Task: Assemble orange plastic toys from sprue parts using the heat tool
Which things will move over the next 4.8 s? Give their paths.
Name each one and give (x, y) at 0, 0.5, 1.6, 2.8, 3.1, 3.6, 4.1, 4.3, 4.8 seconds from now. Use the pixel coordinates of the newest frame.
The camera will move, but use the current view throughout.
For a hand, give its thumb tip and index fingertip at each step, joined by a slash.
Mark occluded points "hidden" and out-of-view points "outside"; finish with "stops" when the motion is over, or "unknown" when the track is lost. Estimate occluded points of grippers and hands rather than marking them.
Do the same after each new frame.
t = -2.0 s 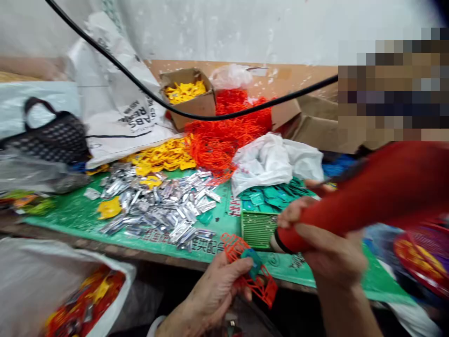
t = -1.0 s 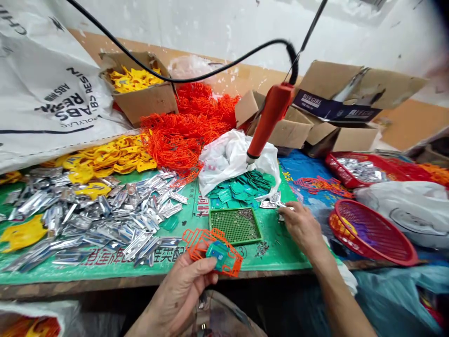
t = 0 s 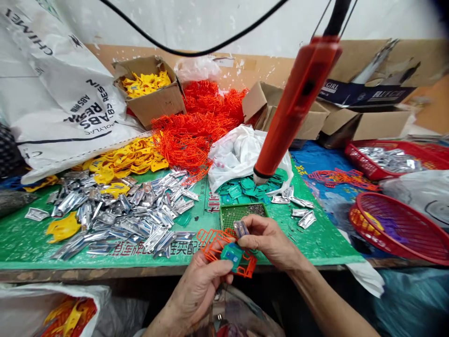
orange plastic toy frame with teal piece: (227, 253) (224, 255) (228, 244) (232, 248) (233, 250) (232, 251) (232, 239) (231, 238) (229, 236)
silver plastic toy part: (241, 230) (243, 248) (229, 252) hidden hidden hidden hidden hidden hidden
left hand: (236, 261)/(236, 248) (226, 275)/(232, 257) (230, 252)/(241, 259) (231, 281)/(234, 266) (231, 281)/(233, 269) (230, 281)/(231, 271) (217, 261)/(224, 255) (214, 261)/(222, 258) (211, 261)/(220, 263)
right hand: (238, 242)/(240, 235) (249, 249)/(249, 250) (234, 252)/(233, 252) (249, 271)/(245, 272) (252, 273)/(248, 274) (249, 272)/(244, 268) (244, 258)/(239, 258) (242, 259)/(236, 259) (241, 258)/(235, 257)

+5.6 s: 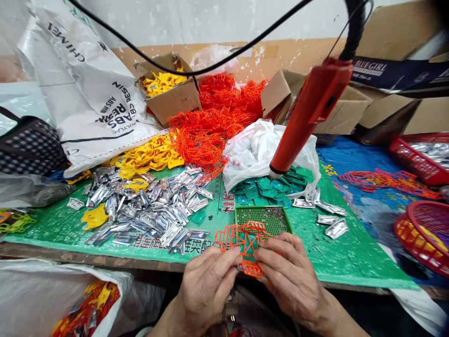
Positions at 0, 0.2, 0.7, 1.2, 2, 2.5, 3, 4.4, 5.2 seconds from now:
red electric screwdriver: (309, 112) (309, 112) (309, 112) (309, 112) (325, 98) (347, 165) (339, 170) (321, 171) (295, 186)
orange plastic toy frame with teal piece: (248, 243) (248, 244) (236, 267) (227, 268) (223, 246) (226, 240) (227, 241) (228, 262) (227, 273)
silver plastic toy part: hidden hidden (240, 278) (228, 249) (220, 235) (222, 234) (222, 235) (227, 250) (226, 254)
left hand: (232, 265)/(246, 253) (232, 264)/(247, 252) (237, 286)/(241, 302) (234, 251)/(237, 254) (229, 237)/(231, 234) (229, 234)/(231, 226) (231, 238)/(231, 230) (236, 254)/(239, 247) (230, 259)/(231, 258)
right hand: (262, 270)/(257, 275) (262, 270)/(255, 270) (243, 268)/(247, 277) (235, 236)/(237, 237) (273, 164)/(283, 152) (286, 198)/(293, 195) (283, 200)/(290, 198) (266, 208)/(287, 144) (262, 235)/(274, 181)

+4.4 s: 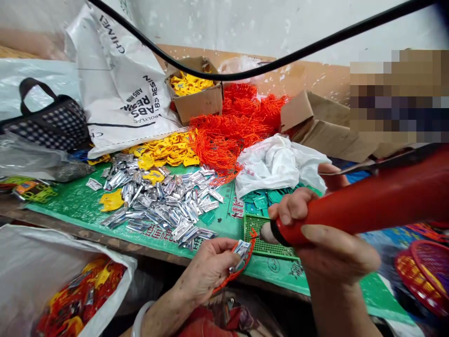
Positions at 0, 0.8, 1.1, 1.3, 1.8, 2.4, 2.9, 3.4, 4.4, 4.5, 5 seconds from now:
red electric screwdriver: (365, 204) (344, 212) (344, 212) (346, 212) (345, 213) (348, 235) (379, 210) (315, 187) (316, 188) (315, 188) (320, 189)
orange plastic toy frame with teal piece: (240, 264) (237, 274) (239, 264) (239, 264) (239, 267) (239, 268) (229, 255) (232, 246) (236, 244) stops
silver plastic toy part: (240, 253) (237, 256) (238, 252) (239, 253) (239, 256) (240, 255) (229, 241) (225, 238) (230, 238) stops
left hand: (249, 258)/(250, 252) (241, 261)/(242, 261) (246, 260)/(248, 253) (245, 261)/(249, 256) (245, 262)/(249, 260) (251, 262)/(250, 264) (238, 247)/(238, 244) (235, 237)/(227, 239) stops
right hand: (300, 223)/(325, 171) (298, 246)/(312, 202) (299, 246)/(313, 200) (299, 244)/(315, 190) (297, 244)/(309, 187) (266, 256)/(285, 212) (287, 227)/(313, 187) (264, 205)/(271, 204) (267, 205)/(272, 203) stops

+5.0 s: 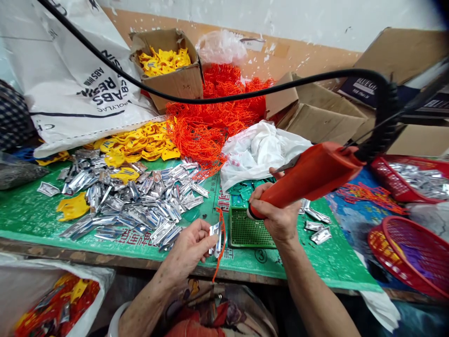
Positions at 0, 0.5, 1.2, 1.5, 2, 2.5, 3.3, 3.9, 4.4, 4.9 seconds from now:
red electric screwdriver: (306, 179) (310, 177) (289, 176) (295, 178) (292, 180) (287, 182) (319, 168) (296, 170) (295, 172) (292, 171)
right hand: (253, 200)/(258, 200) (256, 198)/(260, 196) (239, 197)/(244, 196) (242, 202)/(246, 201) (240, 204)/(244, 202) (235, 205)/(241, 204) (259, 187)/(265, 186) (247, 190)/(250, 191) (246, 190)/(249, 193) (243, 191)/(248, 192)

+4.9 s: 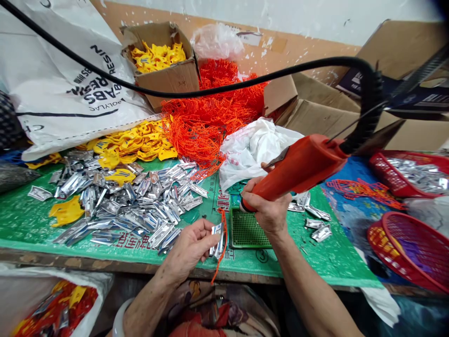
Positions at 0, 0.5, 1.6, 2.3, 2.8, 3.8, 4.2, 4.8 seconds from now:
red electric screwdriver: (293, 170) (300, 169) (299, 169) (345, 184) (340, 191) (343, 188) (365, 194) (359, 197)
right hand: (243, 192)/(249, 192) (250, 191)/(255, 191) (252, 190)/(259, 187) (278, 202)/(285, 203) (277, 208)/(284, 208) (278, 206)/(284, 209) (289, 212)/(298, 214) (290, 212)/(299, 215)

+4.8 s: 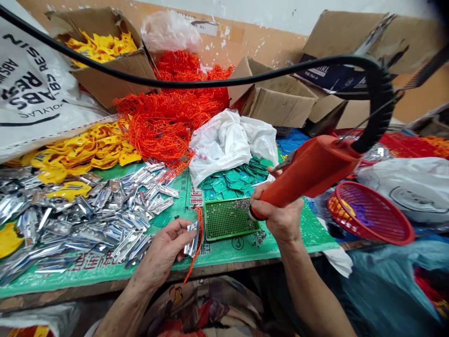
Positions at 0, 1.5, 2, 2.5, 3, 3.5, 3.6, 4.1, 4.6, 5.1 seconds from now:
red electric screwdriver: (304, 174) (241, 183) (244, 176) (234, 172) (247, 176) (303, 162) (302, 168) (282, 181) (267, 161) (264, 152)
orange plastic toy frame with teal piece: (199, 241) (189, 255) (185, 264) (182, 261) (179, 258) (176, 256) (171, 256) (149, 289) (148, 283) (148, 270)
silver plastic toy part: (192, 238) (190, 246) (188, 251) (179, 253) (168, 256) (157, 260) (153, 264) (125, 286) (124, 283) (143, 261)
right hand: (251, 199)/(260, 200) (181, 238)/(197, 184) (173, 244)/(180, 232) (157, 255)/(163, 258) (168, 245)/(177, 231) (247, 194)/(259, 188) (249, 200)/(260, 192) (239, 215)/(248, 199) (225, 197)/(238, 183) (221, 186)/(237, 167)

